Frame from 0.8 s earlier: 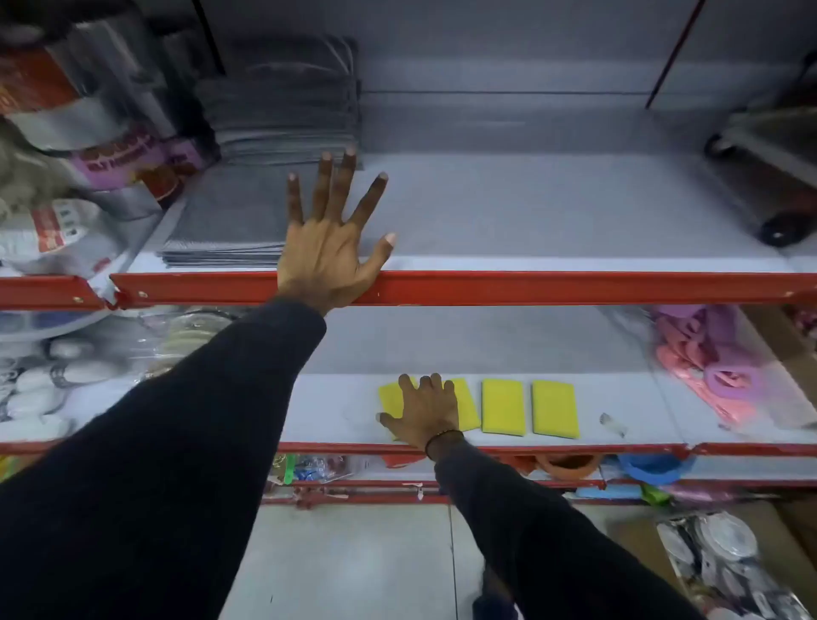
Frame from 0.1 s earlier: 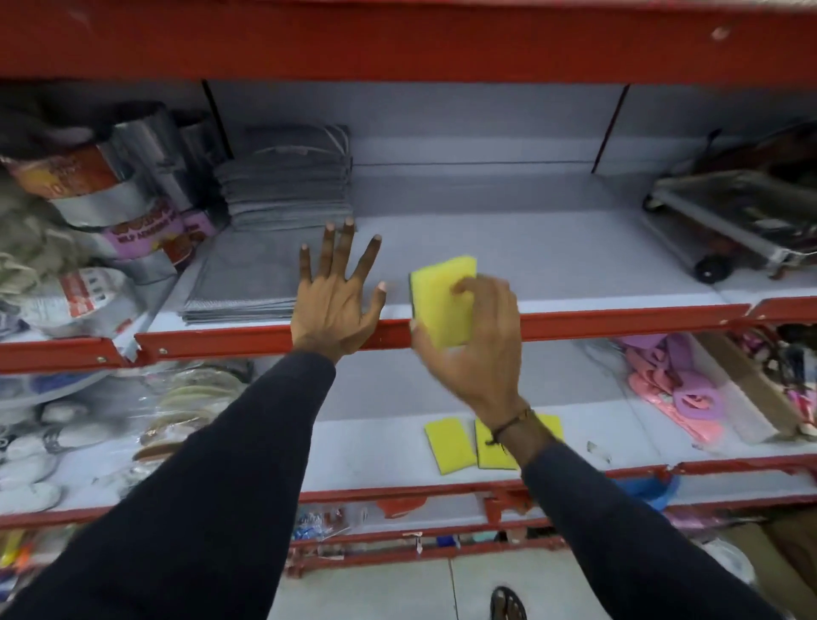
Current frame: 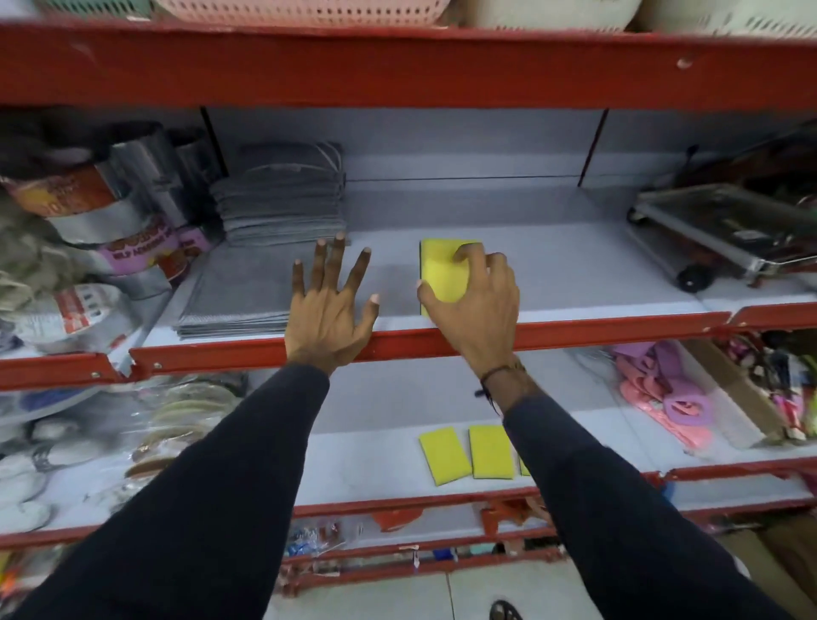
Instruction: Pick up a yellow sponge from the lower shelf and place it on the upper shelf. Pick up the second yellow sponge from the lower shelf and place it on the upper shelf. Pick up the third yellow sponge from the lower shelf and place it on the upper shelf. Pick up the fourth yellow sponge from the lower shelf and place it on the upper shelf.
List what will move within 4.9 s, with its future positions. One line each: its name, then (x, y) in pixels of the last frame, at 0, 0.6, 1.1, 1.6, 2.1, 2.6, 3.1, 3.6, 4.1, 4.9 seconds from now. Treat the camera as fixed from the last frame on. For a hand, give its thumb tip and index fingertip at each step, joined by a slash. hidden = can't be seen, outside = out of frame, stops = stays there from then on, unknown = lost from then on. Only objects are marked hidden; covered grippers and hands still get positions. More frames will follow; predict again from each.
yellow sponge: (447, 272) (442, 304) stops
yellow sponge: (444, 455) (441, 445) (429, 419) (494, 300) (494, 302) (494, 302) (494, 302) (494, 302) (494, 302) (487, 301)
yellow sponge: (492, 451) (492, 451) (492, 451) (492, 451) (483, 448) (555, 324) (548, 300) (548, 300) (548, 300) (537, 296)
yellow sponge: (525, 465) (525, 465) (525, 465) (525, 465) (525, 465) (525, 465) (525, 465) (533, 423) (628, 277) (598, 299)
left hand: (375, 295)/(359, 245) (373, 295)/(356, 244) (374, 297)/(356, 246) (373, 295)/(356, 243) (372, 297)/(357, 243) (374, 298)/(357, 244) (372, 298)/(355, 244) (373, 299)/(357, 245) (372, 302)/(358, 250) (449, 338)/(432, 300)
right hand: (424, 284)/(460, 262) (426, 442)/(447, 428) (422, 441)/(440, 418) (487, 296)/(507, 292) (468, 475)/(485, 455) (546, 359)/(564, 336) (583, 336)/(594, 338) (521, 450)/(545, 440) (605, 293)/(631, 289) (516, 315)/(498, 282)

